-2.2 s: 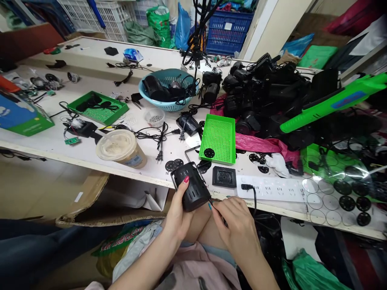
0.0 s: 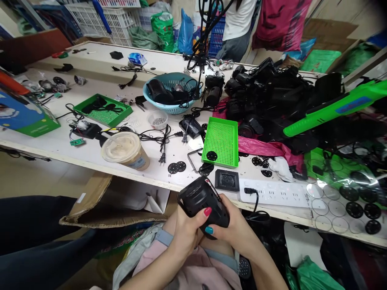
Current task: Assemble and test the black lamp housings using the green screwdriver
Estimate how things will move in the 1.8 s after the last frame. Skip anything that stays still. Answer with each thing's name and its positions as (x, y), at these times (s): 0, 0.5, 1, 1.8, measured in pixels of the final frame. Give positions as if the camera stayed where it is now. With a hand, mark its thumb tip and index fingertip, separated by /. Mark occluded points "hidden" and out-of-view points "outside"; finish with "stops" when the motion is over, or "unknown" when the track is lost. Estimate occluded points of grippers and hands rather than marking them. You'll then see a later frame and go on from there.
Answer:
black lamp housing with bracket: (204, 203) (202, 198) (195, 191) (205, 198)
green electric screwdriver: (336, 109) (336, 109) (336, 109) (331, 133)
left hand: (210, 206)/(198, 189) (205, 199)/(197, 187) (191, 183)/(196, 180) (205, 187)/(205, 185)
right hand: (205, 227)/(209, 206) (204, 214)/(207, 200) (222, 209)/(218, 215) (310, 125)/(307, 122)

